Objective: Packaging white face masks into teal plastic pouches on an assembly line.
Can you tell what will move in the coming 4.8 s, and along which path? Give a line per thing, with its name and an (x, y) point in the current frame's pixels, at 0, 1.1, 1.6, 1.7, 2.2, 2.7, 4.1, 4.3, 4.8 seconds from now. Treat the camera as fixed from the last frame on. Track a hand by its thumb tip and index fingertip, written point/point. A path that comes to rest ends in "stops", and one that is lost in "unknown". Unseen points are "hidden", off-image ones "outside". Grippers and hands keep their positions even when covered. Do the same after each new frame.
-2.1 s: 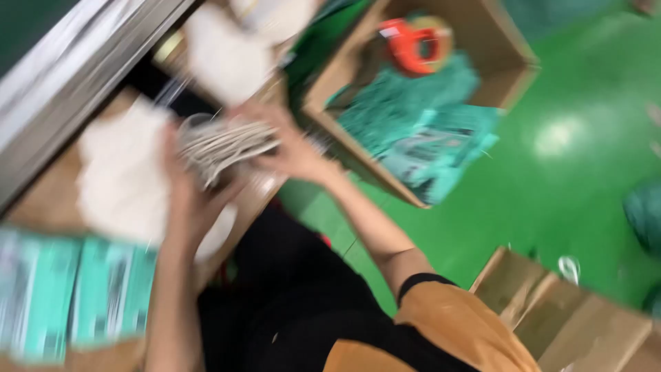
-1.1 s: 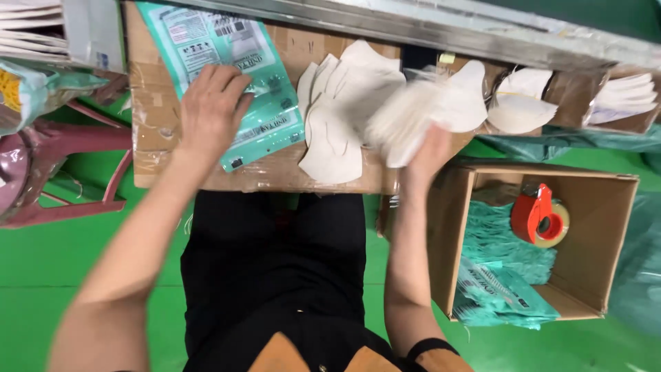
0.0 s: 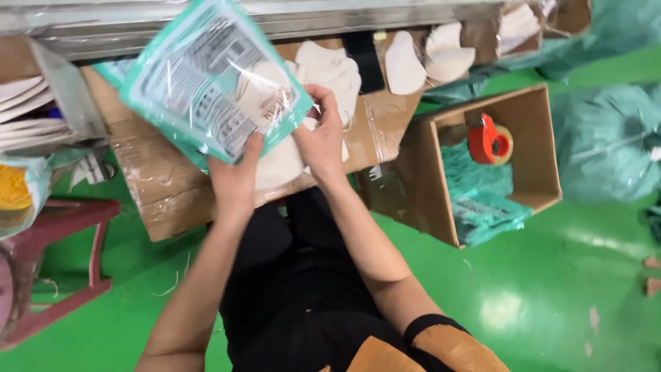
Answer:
stack of white face masks: (328, 72) (328, 72) (328, 72) (328, 72) (334, 122) (341, 116) (373, 120) (373, 115) (369, 106)
teal plastic pouch: (217, 83) (378, 224) (396, 188) (401, 182) hidden hidden hidden hidden hidden
left hand: (258, 139)/(235, 117) (302, 194)/(303, 187) (356, 177)/(355, 174) (370, 172)/(369, 169) (328, 76)/(342, 54) (318, 88)/(307, 69) (361, 142)/(346, 79) (368, 146)/(343, 84) (351, 132)/(331, 95)
right hand: (279, 120)/(291, 98) (400, 173)/(403, 162) (391, 158)/(393, 159) (395, 162)/(393, 159) (423, 66)/(458, 47) (355, 171)/(352, 155) (370, 135)/(406, 79) (363, 138)/(403, 79) (378, 118)/(376, 106)

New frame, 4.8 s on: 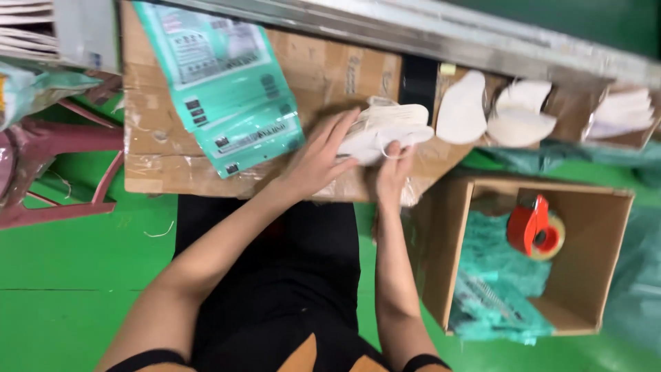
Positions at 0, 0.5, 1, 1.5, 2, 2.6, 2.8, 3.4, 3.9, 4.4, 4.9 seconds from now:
stack of white face masks: (384, 129) (269, 86) (292, 126) (347, 135) (372, 101) hidden hidden hidden hidden hidden hidden
stack of white face masks: hidden hidden hidden hidden hidden hidden hidden hidden (456, 126) (373, 137) (385, 125)
teal plastic pouch: (212, 60) (173, 24) (255, 65) (303, 84) (359, 78) (372, 178) (381, 180) (556, 85) hidden hidden hidden
left hand: (350, 150)/(341, 104) (223, 74)/(226, 59) (262, 113)/(256, 113) (325, 138)/(307, 113) (365, 189)/(366, 182) (335, 140)/(336, 134) (345, 146)/(345, 142) unknown
right hand: (395, 145)/(399, 132) (290, 72)/(291, 56) (297, 111)/(308, 96) (360, 120)/(413, 96) (377, 149)/(373, 138) (432, 160)/(440, 151) (433, 155)/(434, 151) (553, 89)/(573, 92) (459, 111)/(507, 65) (359, 154)/(418, 105) (391, 138)/(399, 116)

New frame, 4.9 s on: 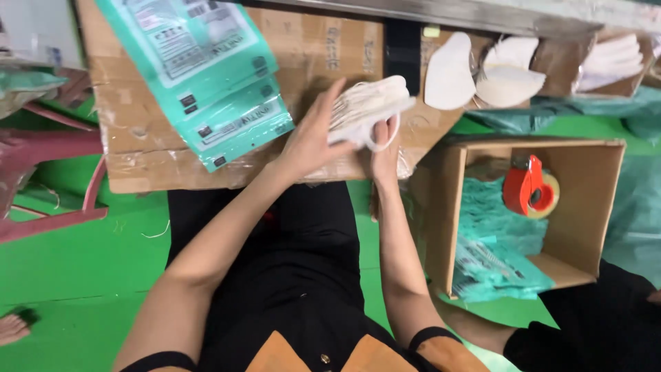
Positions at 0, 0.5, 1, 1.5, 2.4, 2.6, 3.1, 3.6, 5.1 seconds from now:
stack of white face masks: (370, 110) (251, 86) (285, 114) (297, 107) hidden hidden hidden hidden hidden
stack of white face masks: hidden hidden hidden hidden hidden hidden hidden outside (313, 117)
teal plastic pouch: (188, 46) (148, 37) (233, 59) (217, 54) (320, 158) (328, 165) (335, 148) outside hidden
teal plastic pouch: hidden hidden hidden hidden (251, 58) (251, 58) (251, 58) (251, 58) (232, 55)
left hand: (351, 142)/(335, 79) (211, 77)/(212, 68) (269, 134)/(267, 125) (266, 112)/(261, 104) (266, 118)/(260, 120) (281, 132)/(277, 132) (319, 114)/(316, 105) outside (257, 121)/(259, 110)
right hand: (377, 122)/(383, 99) (277, 71)/(276, 58) (297, 109)/(306, 98) (312, 131)/(307, 119) (387, 121)/(390, 116) (383, 123)/(383, 118) (360, 114)/(366, 105) (413, 25)/outside (345, 110)/(341, 93)

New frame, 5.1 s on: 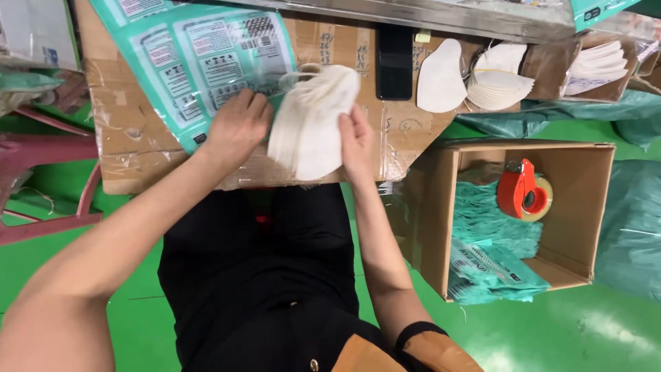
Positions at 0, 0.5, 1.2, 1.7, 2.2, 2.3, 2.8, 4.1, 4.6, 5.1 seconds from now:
stack of white face masks: (315, 122) (306, 133) (302, 111) hidden hidden hidden hidden hidden hidden hidden
stack of white face masks: hidden hidden outside outside outside outside hidden (332, 60) (310, 127) (288, 137)
teal plastic pouch: (236, 60) (250, 66) (251, 42) (307, 89) (307, 148) (309, 149) (316, 152) outside hidden hidden
left hand: (259, 125)/(262, 114) (278, 118)/(283, 103) (280, 108)/(266, 87) (328, 177)/(331, 163) (270, 103)/(281, 89) (262, 105)/(273, 95) (277, 125)/(276, 116) (265, 66)/(305, 51) unknown
right hand: (347, 115)/(343, 98) (321, 121)/(318, 111) (325, 112)/(332, 95) (342, 124)/(347, 113) (365, 121)/(372, 108) (365, 122)/(371, 112) (382, 120)/(381, 121) (340, 63)/(358, 14) (281, 139)/(319, 96) (262, 141)/(290, 93)

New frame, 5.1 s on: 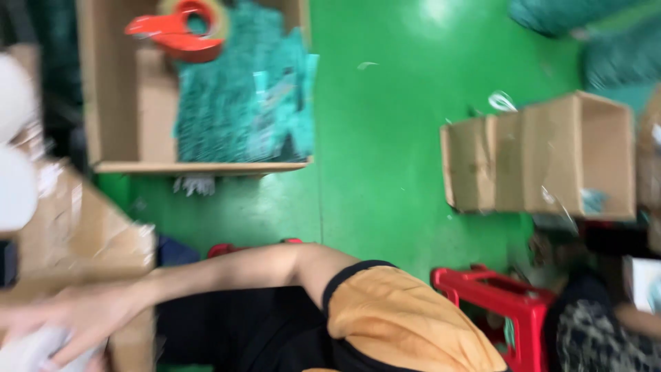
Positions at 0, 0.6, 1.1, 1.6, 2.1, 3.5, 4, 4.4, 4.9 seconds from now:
stack of white face masks: (50, 351) outside outside outside outside hidden hidden hidden hidden
left hand: (105, 327)/(64, 326) (71, 298)/outside outside outside outside outside outside outside outside
right hand: outside (58, 281)/(21, 267) (29, 308)/(8, 300) outside outside outside outside outside outside

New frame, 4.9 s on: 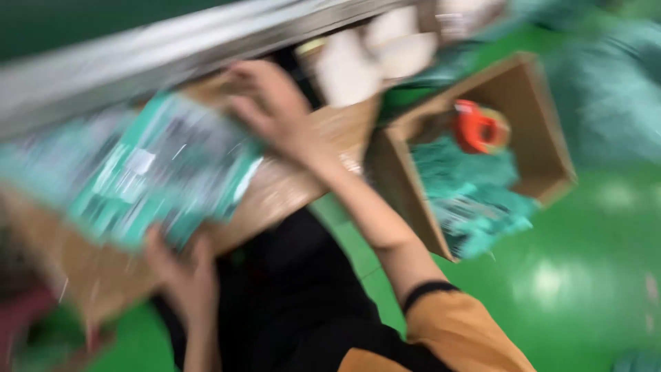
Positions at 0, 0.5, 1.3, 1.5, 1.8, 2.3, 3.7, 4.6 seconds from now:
stack of white face masks: hidden hidden hidden hidden (6, 18) (185, 115) (280, 129) (204, 169)
teal plastic pouch: hidden hidden hidden hidden hidden hidden (96, 159) (162, 120)
pile of teal plastic pouches: (160, 170) (158, 175) (107, 179) (149, 175) (160, 184) (169, 193) stops
left hand: (203, 241)/(158, 227) (130, 220)/(101, 206) (82, 209)/(29, 209) (81, 192)/(43, 183) (93, 70)/outside (188, 142)/(195, 113) (158, 191)/(152, 180) (177, 174)/(173, 166)
right hand: (234, 103)/(236, 64) (196, 161)/(192, 141) (134, 145)/(135, 106) (156, 153)/(152, 117) (178, 140)/(182, 109) (260, 132)/(274, 86) (296, 124)/(289, 110) (204, 158)/(212, 142)

